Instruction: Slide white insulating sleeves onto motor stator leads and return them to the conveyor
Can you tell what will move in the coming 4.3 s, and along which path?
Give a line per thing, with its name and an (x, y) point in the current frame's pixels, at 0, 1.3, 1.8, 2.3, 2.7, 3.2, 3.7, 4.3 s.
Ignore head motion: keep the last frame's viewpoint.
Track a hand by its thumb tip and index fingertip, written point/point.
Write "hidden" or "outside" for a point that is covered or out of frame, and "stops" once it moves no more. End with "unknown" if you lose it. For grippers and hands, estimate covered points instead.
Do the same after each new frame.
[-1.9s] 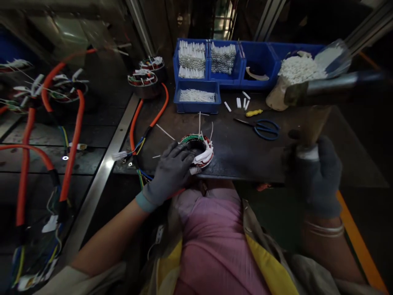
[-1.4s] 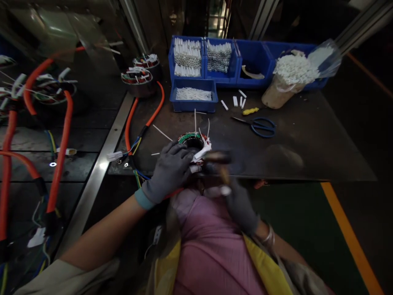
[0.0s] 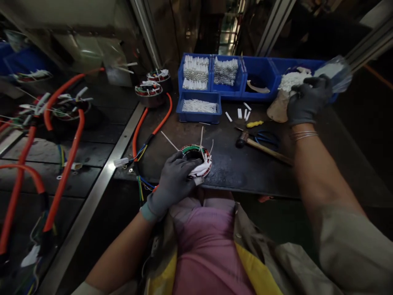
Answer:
white cable tie: hidden hidden (210, 174) (212, 178) (214, 182) (216, 180) (208, 169) hidden
left hand: (203, 175)/(204, 162) (202, 178)/(201, 157) (199, 178)/(200, 152) (200, 178)/(202, 153) (199, 179)/(200, 150) (200, 178)/(201, 151) (196, 172)/(201, 152) (194, 173)/(204, 162)

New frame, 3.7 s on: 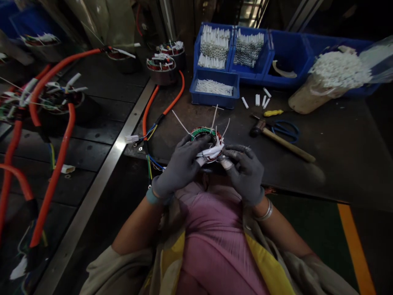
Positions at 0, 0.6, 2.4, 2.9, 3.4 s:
white cable tie: hidden hidden (259, 139) (211, 171) (206, 159)
left hand: (206, 158)/(213, 138) (204, 159)/(214, 148) (205, 165)/(209, 148) (203, 164)/(209, 144) (204, 164)/(211, 142)
right hand: (223, 158)/(220, 155) (211, 156)/(211, 156) (262, 161)/(261, 160) (235, 189)/(223, 183) (211, 162)/(210, 158)

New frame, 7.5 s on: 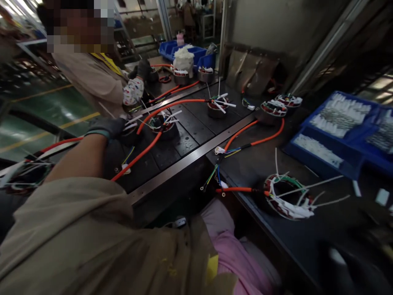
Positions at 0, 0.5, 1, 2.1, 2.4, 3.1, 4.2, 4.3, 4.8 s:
motor stator with loose white sleeved leads and orange cable: (165, 126) (163, 129) hidden (259, 134) stops
blue-handled scissors: hidden outside outside outside outside outside (352, 260) (353, 261) (339, 248)

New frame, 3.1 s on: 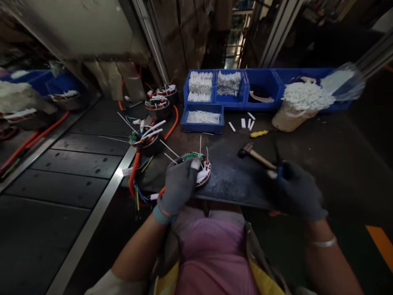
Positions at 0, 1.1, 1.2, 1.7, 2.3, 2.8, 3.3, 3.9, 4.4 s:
blue-handled scissors: (280, 168) (236, 179) (235, 180) (226, 180) (213, 185) (220, 194) (226, 167) (210, 159) (206, 167)
left hand: (200, 160)/(204, 162) (197, 162)/(197, 159) (196, 162)/(196, 159) (195, 161)/(194, 158) (185, 162)/(180, 160) (197, 106)/(197, 102) (196, 151)/(206, 143) (176, 170)/(179, 169) (164, 168)/(164, 164)
right hand: (271, 168)/(275, 163) (239, 189)/(245, 185) (237, 190)/(243, 182) (234, 190)/(239, 183) (222, 194)/(229, 191) (214, 199)/(221, 198) (225, 177)/(234, 170) (212, 167)/(221, 160) (214, 174)/(221, 168)

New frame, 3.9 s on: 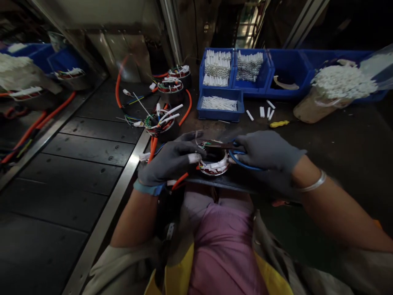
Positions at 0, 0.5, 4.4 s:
blue-handled scissors: (232, 148) (229, 157) (287, 153)
left hand: (200, 158)/(202, 157) (184, 155)/(183, 151) (228, 167)/(220, 163)
right hand: (232, 156)/(240, 150) (234, 163)/(241, 157) (223, 166)/(217, 150)

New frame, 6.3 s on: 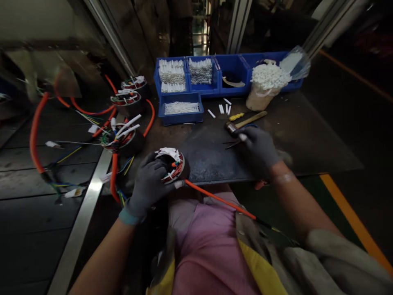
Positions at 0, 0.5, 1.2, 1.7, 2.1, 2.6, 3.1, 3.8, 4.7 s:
motor stator with tied-down white sleeves and orange cable: (171, 166) (137, 153) (136, 152) (175, 156) (176, 156) (179, 156) (174, 157) (114, 128) (115, 121)
motor stator with loose white sleeved leads and orange cable: (122, 138) (122, 138) (122, 138) (122, 138) (122, 138) (122, 138) (120, 136) (112, 163) (148, 155)
wooden-handled hammer: (246, 122) (236, 128) (171, 133) (246, 132) stops
left hand: (184, 179)/(171, 177) (136, 146)/(149, 144) (137, 145)/(148, 143) (196, 172)/(188, 164) (160, 143)/(161, 149) (169, 151)/(174, 150) (133, 142)/(116, 133) (89, 169)/(99, 168) (140, 145)/(137, 149)
right hand: (242, 138)/(237, 135) (218, 133)/(217, 128) (158, 134)/(155, 125) (195, 160)/(190, 145) (190, 171)/(188, 153) (190, 170)/(188, 153) (193, 174)/(176, 164) (133, 142)/(128, 117) (161, 201)/(159, 200)

